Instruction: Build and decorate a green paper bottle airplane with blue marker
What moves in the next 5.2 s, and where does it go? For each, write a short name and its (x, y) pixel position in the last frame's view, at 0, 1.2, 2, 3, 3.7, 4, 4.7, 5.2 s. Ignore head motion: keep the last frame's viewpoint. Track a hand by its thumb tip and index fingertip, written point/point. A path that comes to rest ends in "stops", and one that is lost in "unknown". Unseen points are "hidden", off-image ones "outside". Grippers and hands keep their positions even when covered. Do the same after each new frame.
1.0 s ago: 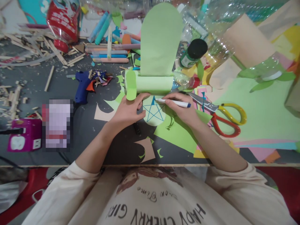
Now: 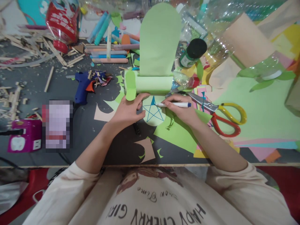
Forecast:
white marker with blue end: (174, 105) (175, 104) (176, 104) (170, 110) (170, 113) (171, 111) (170, 113) (171, 110)
right hand: (161, 103)/(162, 106) (163, 101)/(163, 105) (165, 100)/(164, 104) (160, 108)/(161, 110) (158, 112)/(159, 115) (161, 108)/(162, 113) (159, 112)/(160, 116) (161, 106)/(163, 111)

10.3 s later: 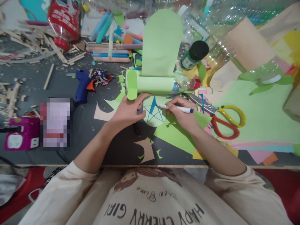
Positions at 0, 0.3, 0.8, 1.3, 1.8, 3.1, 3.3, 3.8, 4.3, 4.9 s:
white marker with blue end: (176, 108) (174, 109) (175, 112) (172, 114) (174, 112) (174, 112) (174, 111) (176, 110) stops
right hand: (166, 104)/(168, 110) (164, 104)/(166, 110) (164, 108)/(166, 113) (160, 112)/(162, 116) (164, 111)/(164, 115) (163, 111)/(165, 115) (165, 109)/(165, 113) (167, 109)/(167, 113) (164, 105)/(166, 110) (163, 108)/(165, 112)

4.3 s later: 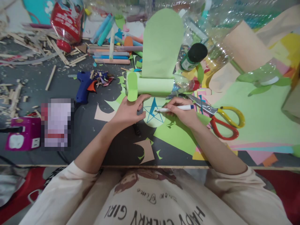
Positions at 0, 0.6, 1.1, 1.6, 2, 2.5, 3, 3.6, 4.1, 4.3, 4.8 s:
white marker with blue end: (176, 109) (175, 110) (174, 110) (172, 115) (174, 112) (173, 113) (175, 110) (174, 112) (173, 112) (173, 114) (172, 114)
right hand: (164, 106)/(165, 111) (163, 109)/(165, 113) (163, 106)/(166, 111) (161, 110)/(163, 117) (163, 107)/(165, 114) (162, 109)/(164, 115) (164, 105)/(166, 112) (163, 106)/(166, 113) (163, 109)/(165, 115) stops

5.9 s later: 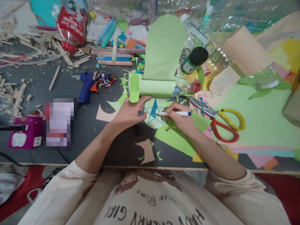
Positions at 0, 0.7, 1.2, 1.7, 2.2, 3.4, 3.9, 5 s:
white marker with blue end: (174, 114) (174, 113) (177, 107) (177, 110) (177, 109) (181, 108) (195, 111) (178, 121)
right hand: (165, 111)/(167, 117) (165, 110)/(166, 116) (168, 104)/(166, 106) (163, 108)/(164, 110) (164, 107)/(165, 110) (170, 105)/(171, 110) (176, 107)/(176, 104) (166, 118)/(166, 120)

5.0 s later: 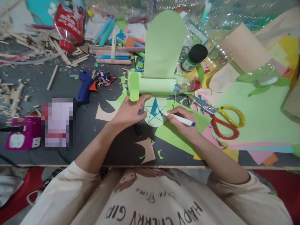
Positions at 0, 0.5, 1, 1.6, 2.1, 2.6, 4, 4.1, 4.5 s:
white marker with blue end: (179, 119) (176, 121) (177, 120) (176, 119) (175, 120) (178, 117) (175, 112) stops
right hand: (166, 116)/(166, 118) (165, 118)/(164, 120) (165, 117)/(165, 119) (165, 117)/(164, 118) (164, 118)/(162, 119) (165, 116)/(166, 116) (163, 112)/(163, 114) stops

